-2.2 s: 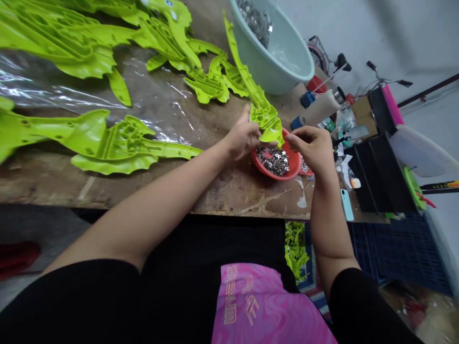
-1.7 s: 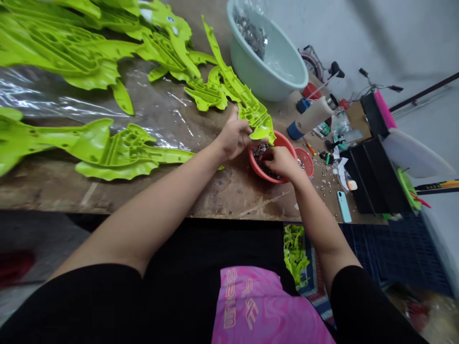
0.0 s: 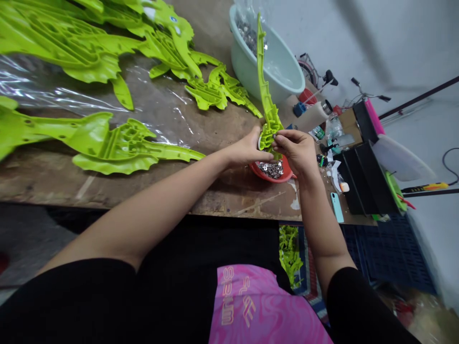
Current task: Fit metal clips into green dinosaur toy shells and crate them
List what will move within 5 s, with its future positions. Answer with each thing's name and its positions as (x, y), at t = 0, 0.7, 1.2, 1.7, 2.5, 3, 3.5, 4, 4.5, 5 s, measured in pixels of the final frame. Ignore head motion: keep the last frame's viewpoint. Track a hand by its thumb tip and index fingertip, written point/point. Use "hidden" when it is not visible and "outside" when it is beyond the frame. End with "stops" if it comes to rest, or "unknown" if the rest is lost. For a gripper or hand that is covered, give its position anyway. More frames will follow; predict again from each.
green dinosaur shell: (270, 124) (270, 127) (268, 125) (263, 118) (268, 131) (270, 158) (269, 160) (273, 146) (274, 144) (303, 176)
left hand: (277, 162)/(274, 123) (277, 160)/(273, 128) (266, 144)/(269, 123) (260, 122)/(261, 110) (275, 129)/(271, 121) (266, 145)/(279, 149) (263, 145)/(275, 146) (267, 146)/(270, 131) (273, 157)/(265, 139) (304, 192)/(294, 167)
right hand: (272, 136)/(275, 135) (271, 140)/(267, 139) (291, 166)/(287, 164) (297, 162)/(291, 160) (268, 143)/(272, 135) (276, 138)/(270, 142) (270, 140)/(263, 140) (305, 195)/(298, 186) (296, 181)/(290, 179) (300, 181)/(294, 182)

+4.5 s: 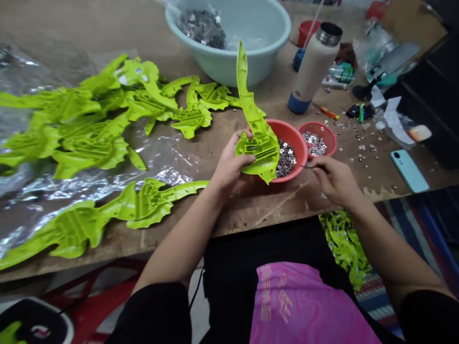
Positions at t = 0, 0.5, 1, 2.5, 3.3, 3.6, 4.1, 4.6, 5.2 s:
green dinosaur shell: (258, 141) (293, 181) (327, 242) (353, 261) (377, 306) (367, 280) (402, 279) hidden hidden
green dinosaur shell: (152, 203) (152, 203) (152, 203) (152, 203) (152, 203) (152, 203) (152, 203) (235, 227) (262, 226)
thin metal hand tool: (311, 166) (314, 193) hidden hidden hidden hidden hidden hidden (309, 257)
left hand: (261, 160)/(248, 139) (298, 207)/(279, 172) (352, 296)/(307, 241) outside/(333, 281) outside/(324, 272) (355, 301)/(322, 249) (242, 205)/(228, 187) (240, 240)/(245, 228) (272, 256)/(233, 223)
right hand: (313, 167)/(306, 166) (298, 184)/(292, 185) (317, 244)/(351, 224) (340, 248)/(354, 199) outside/(369, 267) outside/(372, 257) (399, 274)/(399, 286) unknown

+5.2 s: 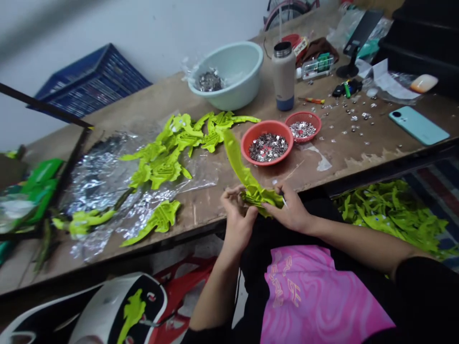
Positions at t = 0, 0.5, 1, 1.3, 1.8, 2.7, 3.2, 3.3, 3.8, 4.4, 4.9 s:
green dinosaur shell: (255, 191) (214, 117) (213, 128) (220, 125) (223, 126) (230, 128) (228, 131) (226, 130) (220, 132) (231, 146) (229, 136)
thin metal hand tool: (284, 201) (337, 141) (310, 131) (310, 131) (310, 131) (310, 131) (310, 131) (310, 131) (310, 131) (310, 131) (331, 132)
small metal clip: hidden hidden hidden (257, 132) (244, 138) (238, 139) hidden hidden hidden hidden hidden
small metal clip: hidden hidden hidden hidden hidden hidden hidden (296, 116) (242, 143) (245, 143) hidden
left hand: (255, 200)/(236, 192) (222, 132)/(213, 133) (227, 141)/(220, 122) (237, 140)/(222, 124) unknown
right hand: (257, 206)/(275, 198) (334, 156)/(332, 146) (262, 149)/(261, 153) (259, 137)/(260, 138) (239, 135)/(244, 137) (246, 137)/(243, 138) (298, 126)/(294, 130) (295, 118)/(290, 121) (242, 144)/(239, 145) (242, 140)/(242, 145) (338, 135)/(331, 136)

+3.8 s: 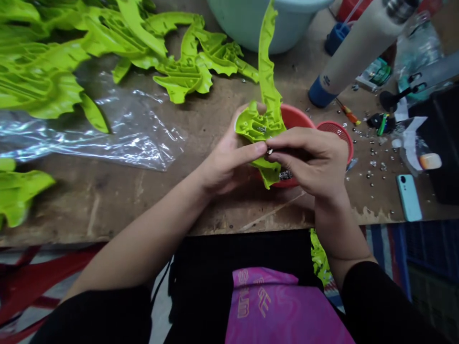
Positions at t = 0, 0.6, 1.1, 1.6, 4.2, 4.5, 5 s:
green dinosaur shell: (264, 126) (264, 164) (272, 141) (279, 149) (337, 273) hidden hidden
green dinosaur shell: (184, 75) (184, 75) (184, 75) (184, 75) (196, 83) (278, 191) (256, 83)
thin metal hand tool: (351, 166) (351, 166) (348, 168) (329, 176) (332, 176) (332, 176) hidden
small metal clip: (270, 151) (265, 142) hidden hidden hidden hidden hidden
left hand: (271, 148)/(265, 111) (255, 165)/(279, 148) (269, 150)/(269, 121) (279, 164)/(270, 136) (222, 114)/(193, 103) (274, 247)/(277, 248) (254, 120)/(242, 94)
right hand: (270, 153)/(261, 152) (264, 136)/(253, 140) (354, 177)/(343, 171) (329, 178)/(325, 178) (336, 272)/(337, 274) (348, 279)/(320, 227) (282, 97)/(285, 114)

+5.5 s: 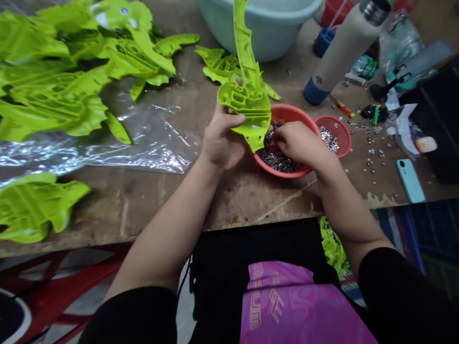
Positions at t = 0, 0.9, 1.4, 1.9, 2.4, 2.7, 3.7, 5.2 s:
green dinosaur shell: (247, 100) (256, 109) (252, 108) (264, 119) (273, 124) (275, 131) (276, 137) (274, 153)
small metal clip: hidden hidden hidden hidden (326, 122) (333, 123) (335, 111) (282, 127)
left hand: (253, 117)/(249, 94) (284, 139)/(259, 118) (279, 136)/(254, 118) (261, 133)/(254, 108) (267, 131)/(267, 107) (268, 137)/(271, 113) (272, 139)/(280, 113) (276, 146)/(289, 119)
right hand: (278, 142)/(271, 145) (260, 112)/(259, 121) (253, 117)/(252, 122) unknown

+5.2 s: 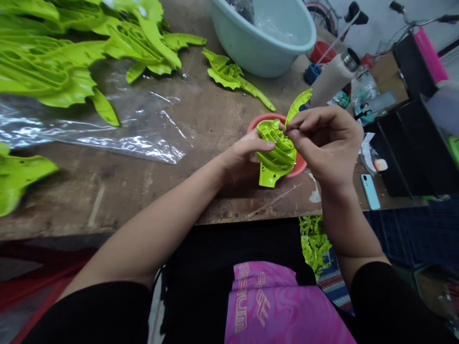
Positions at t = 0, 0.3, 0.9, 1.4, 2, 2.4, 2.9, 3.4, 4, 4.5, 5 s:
green dinosaur shell: (276, 150) (276, 154) (277, 162) (279, 164) (280, 140) (276, 138) (276, 139) (279, 140) (278, 139) (285, 143) (285, 144)
thin metal hand tool: hidden hidden hidden hidden hidden hidden hidden (298, 151) (286, 143) (289, 142) (283, 148)
small metal clip: (285, 130) (286, 134) (278, 138) hidden hidden hidden hidden hidden hidden hidden hidden
left hand: (279, 144)/(287, 127) (274, 151)/(294, 135) (273, 155)/(300, 148) (273, 162)/(295, 152) (278, 151)/(275, 125) (275, 147)/(270, 123) (275, 147)/(265, 126) (278, 150)/(270, 131) (281, 149)/(272, 131) (291, 151)/(276, 133) (293, 153)/(277, 138)
right hand: (283, 126)/(292, 131) (284, 131)/(290, 130) (282, 139)/(273, 142) (282, 142)/(272, 139) (324, 177)/(318, 172) (310, 169)/(306, 166) (317, 169)/(316, 168) (295, 148)/(296, 160) (283, 143)/(303, 155) (286, 146)/(309, 144) (279, 150)/(309, 147)

